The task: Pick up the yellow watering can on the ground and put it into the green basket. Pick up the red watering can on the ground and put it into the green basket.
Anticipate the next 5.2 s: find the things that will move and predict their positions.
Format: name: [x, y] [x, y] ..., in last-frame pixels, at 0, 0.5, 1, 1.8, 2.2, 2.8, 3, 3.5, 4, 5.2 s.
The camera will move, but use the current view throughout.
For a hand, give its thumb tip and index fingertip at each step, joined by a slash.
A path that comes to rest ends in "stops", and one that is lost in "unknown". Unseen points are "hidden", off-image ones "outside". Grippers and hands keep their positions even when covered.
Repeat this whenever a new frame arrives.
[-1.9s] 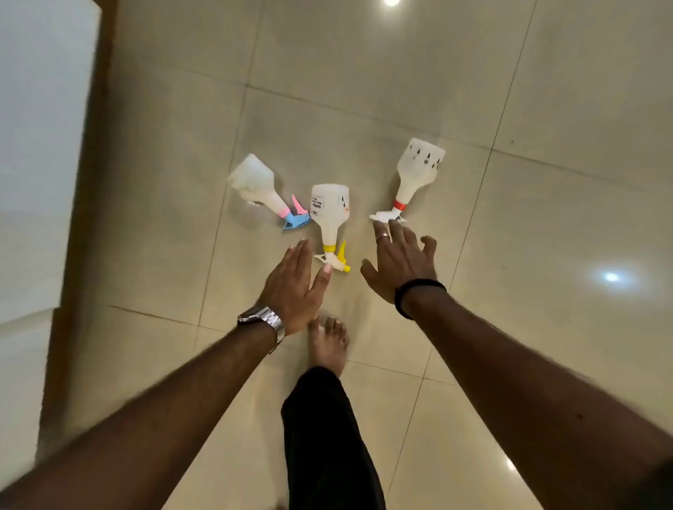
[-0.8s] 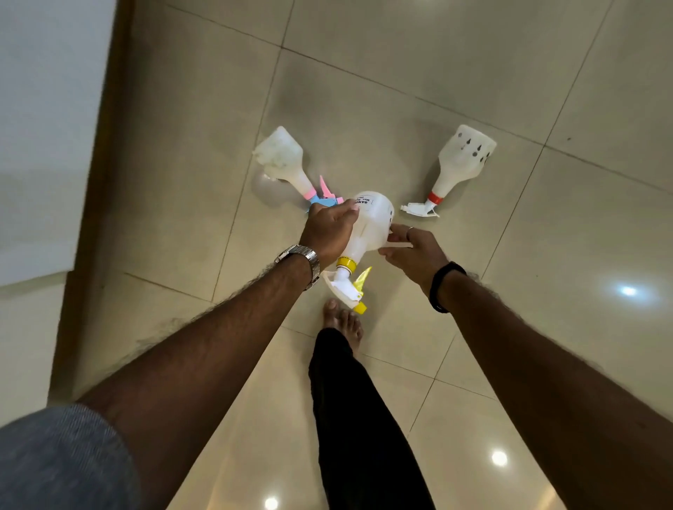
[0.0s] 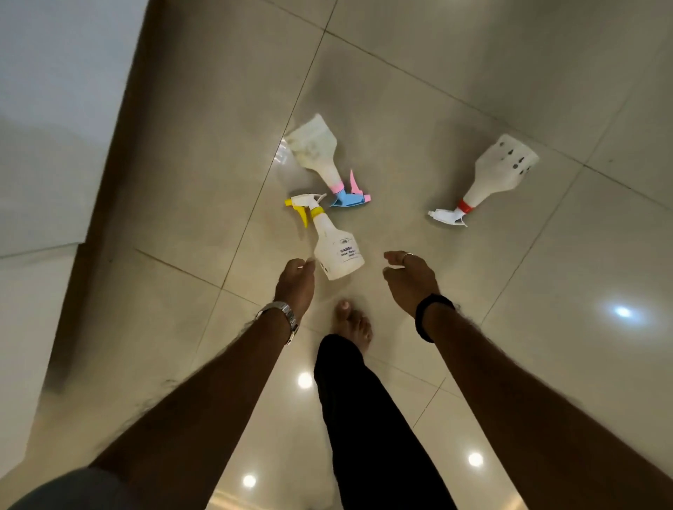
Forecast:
spray bottle with yellow trigger: [333, 244] [324, 259] [120, 333] outside outside outside stops
left hand: [312, 257]/[308, 262] [318, 259]/[324, 269] [78, 362]/[117, 334] outside outside outside outside outside [410, 274]/[392, 218] [538, 130]/[503, 144]
right hand: [387, 268]/[382, 254] [326, 260]/[338, 264] [110, 362]/[144, 332] outside outside outside outside outside/[99, 417] [573, 359]/[589, 291] [544, 148]/[525, 165]

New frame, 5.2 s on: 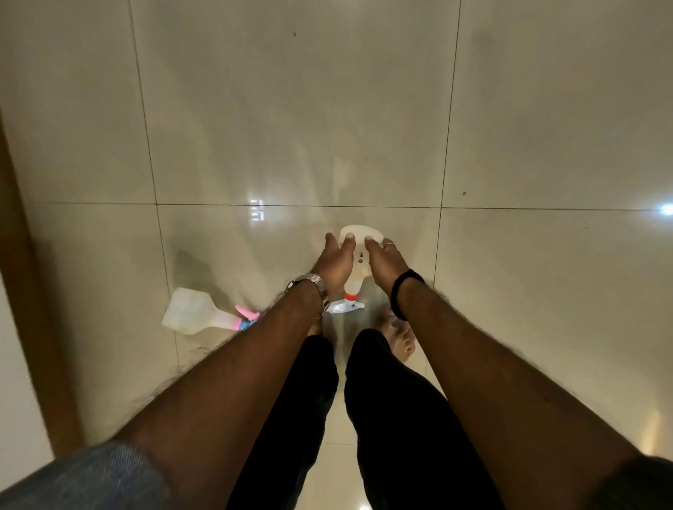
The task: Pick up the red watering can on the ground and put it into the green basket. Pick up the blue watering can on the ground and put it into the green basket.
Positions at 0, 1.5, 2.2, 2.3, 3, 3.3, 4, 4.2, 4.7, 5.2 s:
spray bottle with red collar: [359, 261] outside outside outside outside stops
left hand: [349, 235]/[339, 243] outside outside outside outside outside outside outside [142, 364]/[147, 333] [189, 321]/[185, 291]
right hand: [370, 239]/[375, 244] outside outside outside outside outside outside outside/[144, 509] [194, 369]/[207, 366] [207, 313]/[202, 330]

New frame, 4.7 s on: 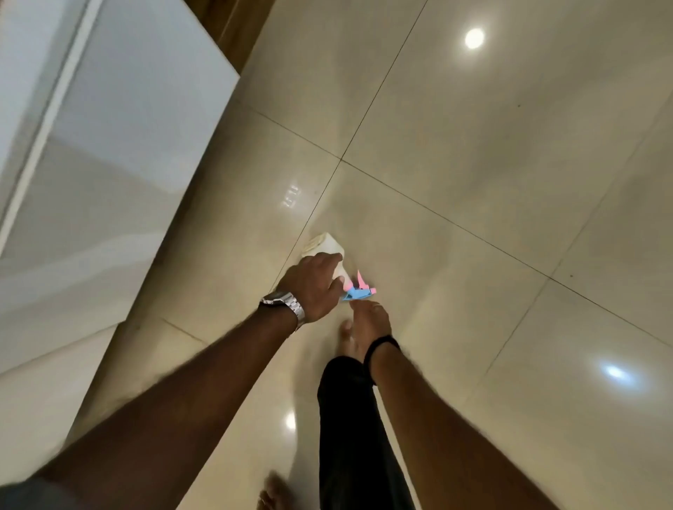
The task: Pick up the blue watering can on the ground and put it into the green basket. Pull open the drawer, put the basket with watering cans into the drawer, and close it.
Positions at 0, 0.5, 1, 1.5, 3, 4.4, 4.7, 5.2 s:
spray bottle with blue and pink head: [331, 260] [333, 260] [351, 274] [226, 328] outside outside stops
white drawer: [0, 475] [0, 475] [0, 475] [0, 475] hidden outside outside outside
left hand: [341, 279]/[339, 257] [330, 264]/[331, 238] [341, 292]/[321, 272] [182, 367]/[170, 335] outside outside outside outside
right hand: [352, 303]/[348, 306] [337, 265]/[319, 277] [350, 271]/[351, 271] [199, 361]/[218, 311] outside outside outside outside

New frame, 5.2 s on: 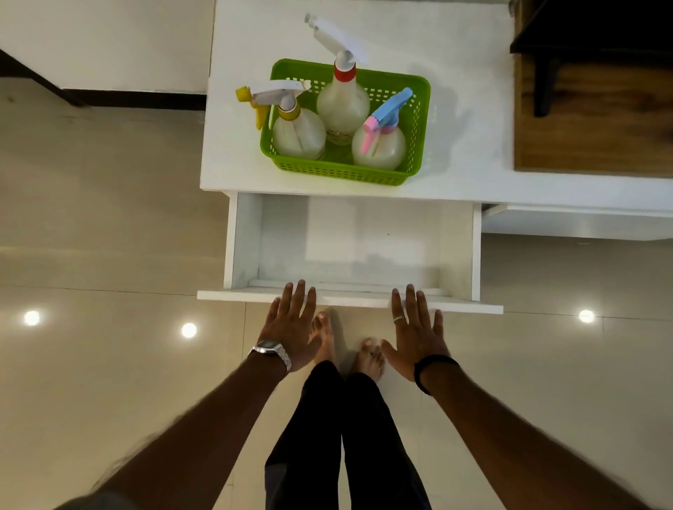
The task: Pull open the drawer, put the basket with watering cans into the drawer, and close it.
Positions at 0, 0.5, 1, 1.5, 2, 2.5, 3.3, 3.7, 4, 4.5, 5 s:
spray bottle with yellow trigger: [297, 128] [297, 128] [297, 128] [297, 128] [295, 128] [288, 158] [277, 302] [277, 314] [271, 314] stops
spray bottle with red collar: [343, 102] [343, 102] [343, 102] [343, 102] [344, 102] [335, 127] [311, 273] [307, 289] [299, 293] stops
spray bottle with blue and pink head: [380, 140] [380, 140] [380, 140] [380, 140] [379, 142] [374, 168] [345, 303] [336, 317] [328, 319] stops
green plastic basket: [346, 124] [346, 124] [346, 124] [346, 124] [345, 127] [339, 151] [317, 291] [310, 303] [305, 304] [298, 302] [298, 302]
white drawer: [352, 250] [351, 280] [350, 291] [345, 281] stops
left hand: [323, 330]/[312, 285] [323, 388]/[310, 339] [316, 400]/[307, 358] [274, 236]/[270, 236] [260, 130]/[273, 141] [255, 175]/[269, 171] [252, 305]/[264, 300] [253, 291]/[271, 297] [252, 286]/[268, 300] [241, 317]/[247, 309] [267, 365]/[285, 378]
right hand: [382, 336]/[398, 290] [378, 393]/[395, 344] [377, 407]/[395, 364] [396, 255]/[419, 235] [425, 136]/[408, 147] [416, 172]/[409, 155] [371, 303]/[365, 287] [360, 316]/[360, 306] [360, 321]/[355, 308] [357, 314]/[361, 304] [376, 402]/[365, 402]

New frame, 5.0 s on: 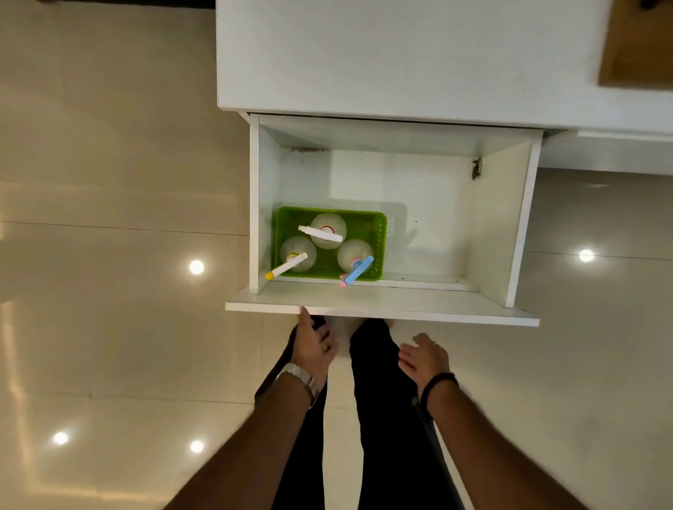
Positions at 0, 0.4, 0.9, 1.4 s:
white drawer: [389, 216] [391, 214] [395, 184] [397, 149]
left hand: [304, 305]/[320, 318] [271, 264]/[303, 272] [271, 200]/[307, 213] [270, 121]/[309, 144]
right hand: [412, 340]/[400, 340] [444, 277]/[436, 282] [462, 214]/[449, 223] [491, 140]/[458, 155]

